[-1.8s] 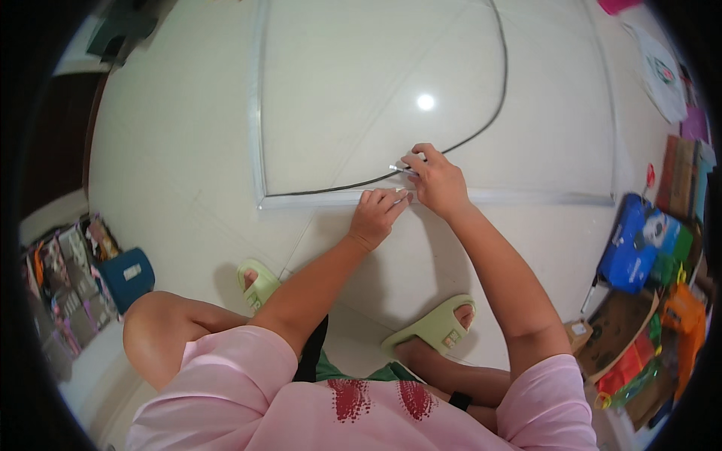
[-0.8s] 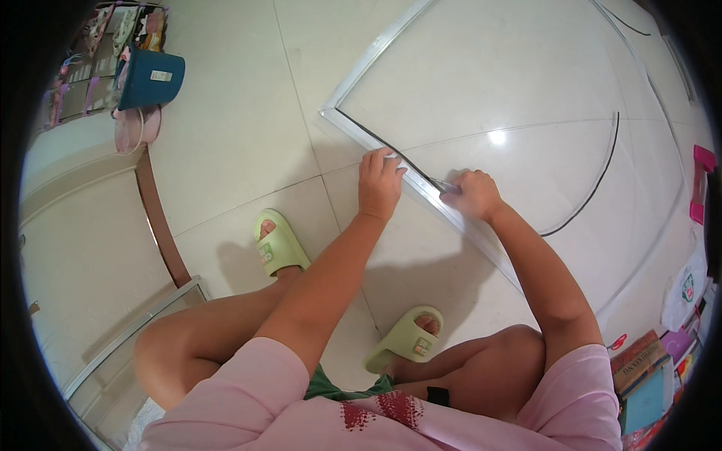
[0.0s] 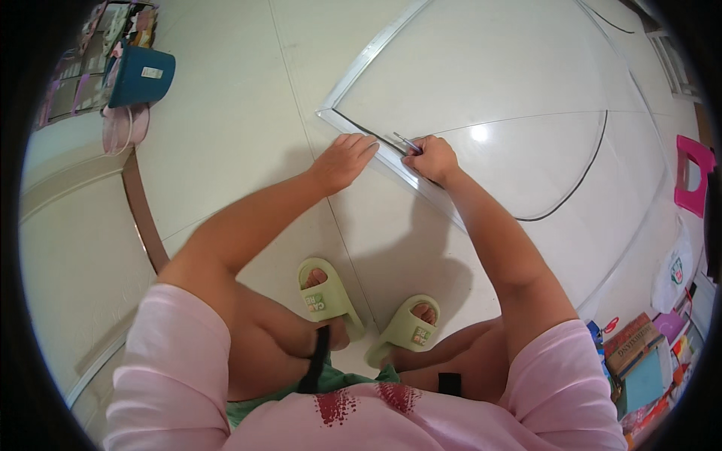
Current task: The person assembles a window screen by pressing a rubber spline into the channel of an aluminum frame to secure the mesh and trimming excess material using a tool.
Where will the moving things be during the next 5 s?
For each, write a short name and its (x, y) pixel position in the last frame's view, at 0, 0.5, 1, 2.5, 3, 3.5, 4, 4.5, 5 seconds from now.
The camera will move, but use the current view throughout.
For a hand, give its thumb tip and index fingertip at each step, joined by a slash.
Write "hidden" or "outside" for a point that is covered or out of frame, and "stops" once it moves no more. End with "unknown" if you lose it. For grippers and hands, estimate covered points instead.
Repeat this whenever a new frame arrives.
small metal hand tool with purple handle: (411, 145) (424, 149) (429, 152) (415, 154) (420, 151) (407, 138) (389, 143) stops
long black rubber spline: (516, 219) (503, 218) (500, 216) (485, 204) (486, 209) (492, 213) (500, 214) stops
left hand: (363, 161)/(376, 144) (375, 163)/(388, 150) (380, 169)/(393, 162) (376, 192)/(393, 162) (376, 186)/(389, 155) (380, 183)/(391, 157) (380, 179)/(390, 162) stops
right hand: (407, 162)/(413, 161) (414, 170)/(422, 165) (429, 161)/(426, 133) (401, 162)/(411, 169) (404, 167)/(419, 171) (409, 146)/(415, 154) (395, 144)/(401, 150) (390, 144)/(398, 150) (389, 143)/(396, 151)

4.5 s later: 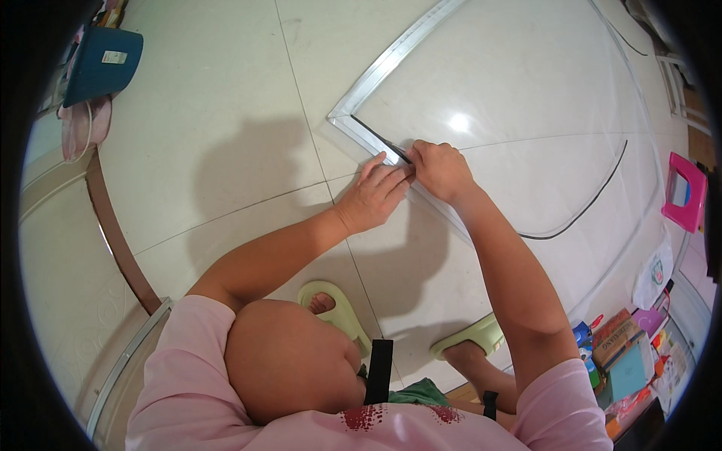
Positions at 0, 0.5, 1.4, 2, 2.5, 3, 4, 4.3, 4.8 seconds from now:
left hand: (397, 195)/(410, 176) (398, 198)/(410, 178) (399, 200)/(410, 180) (401, 196)/(400, 191) (398, 197)/(400, 187) (399, 202)/(410, 179) stops
right hand: (412, 154)/(418, 160) (412, 153)/(416, 161) (408, 152)/(415, 163) (407, 164)/(412, 163) (407, 163)/(409, 157) (416, 164)/(422, 163) (414, 165)/(422, 166) (413, 172)/(421, 168) (411, 163)/(418, 160)

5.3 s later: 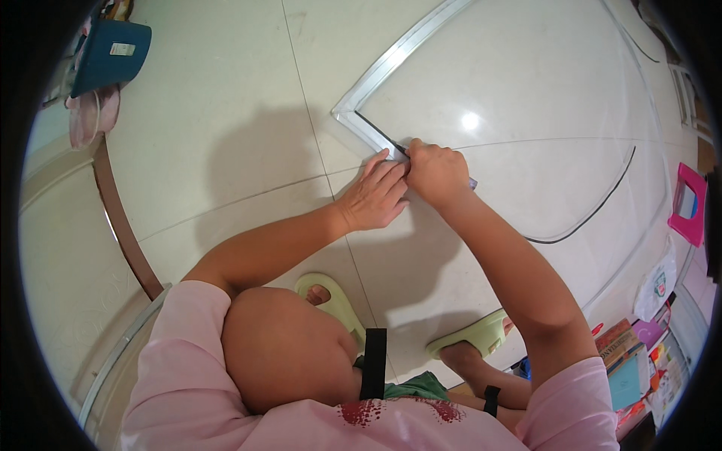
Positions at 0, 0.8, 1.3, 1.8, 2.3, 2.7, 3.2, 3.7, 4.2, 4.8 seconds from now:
small metal hand tool with purple handle: (408, 152) (417, 148) (460, 192) (469, 169) (471, 165) (484, 192) (494, 187) (408, 135) (403, 134) (415, 144)
long black rubber spline: (529, 239) (540, 244) (520, 238) (552, 241) (557, 243) (539, 244) (530, 237) (494, 225) (534, 239) (534, 240)
left hand: (404, 204)/(407, 182) (404, 200)/(415, 175) (388, 201)/(409, 167) (426, 194)/(408, 163) (435, 188)/(413, 160) (435, 188)/(420, 160) (439, 194)/(427, 164) (441, 188)/(423, 174) (416, 167)/(410, 171) (417, 165)/(415, 172)
right hand: (414, 164)/(421, 162) (424, 162)/(431, 161) (458, 209)/(460, 203) (453, 190)/(462, 194) (453, 181)/(460, 186) (489, 207)/(493, 204) (494, 195)/(493, 194) (411, 143)/(419, 141) (406, 147)/(430, 141) (421, 138)/(436, 134)

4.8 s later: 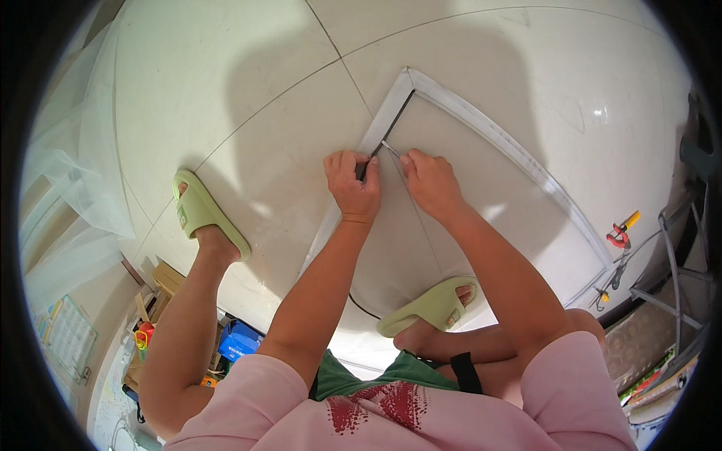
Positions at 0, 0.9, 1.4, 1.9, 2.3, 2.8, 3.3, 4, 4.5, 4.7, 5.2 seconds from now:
small metal hand tool with purple handle: (394, 152) (398, 142) (402, 140) (405, 145) (400, 147) (397, 147) (397, 149) (394, 155) (395, 150) (396, 147) (394, 139)
long black rubber spline: (351, 297) (354, 253) (353, 250) (353, 252) (355, 248) (351, 249) stops
right hand: (402, 158)/(409, 169) (404, 146)/(411, 160) (408, 145)/(416, 157) (410, 150)/(416, 163) (406, 151)/(412, 163) (404, 158)/(409, 164) (404, 155)/(409, 167) (399, 159)/(408, 170) (402, 163)/(402, 169) (400, 155)/(405, 166) (400, 148)/(404, 160)

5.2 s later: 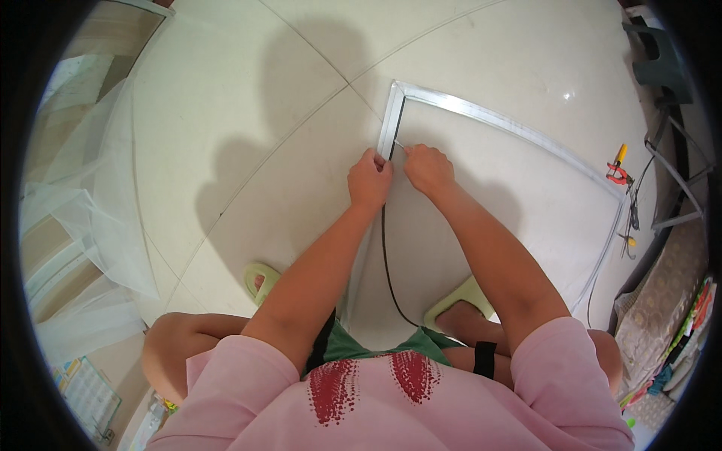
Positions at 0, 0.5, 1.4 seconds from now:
small metal hand tool with purple handle: (403, 147) (400, 182) (394, 256)
long black rubber spline: (385, 254) (388, 258) (397, 311)
left hand: (390, 163)/(381, 166) (383, 187)/(367, 189) (377, 224)/(366, 222)
right hand: (409, 150)/(415, 164) (387, 190)/(400, 196) (381, 263)/(392, 255)

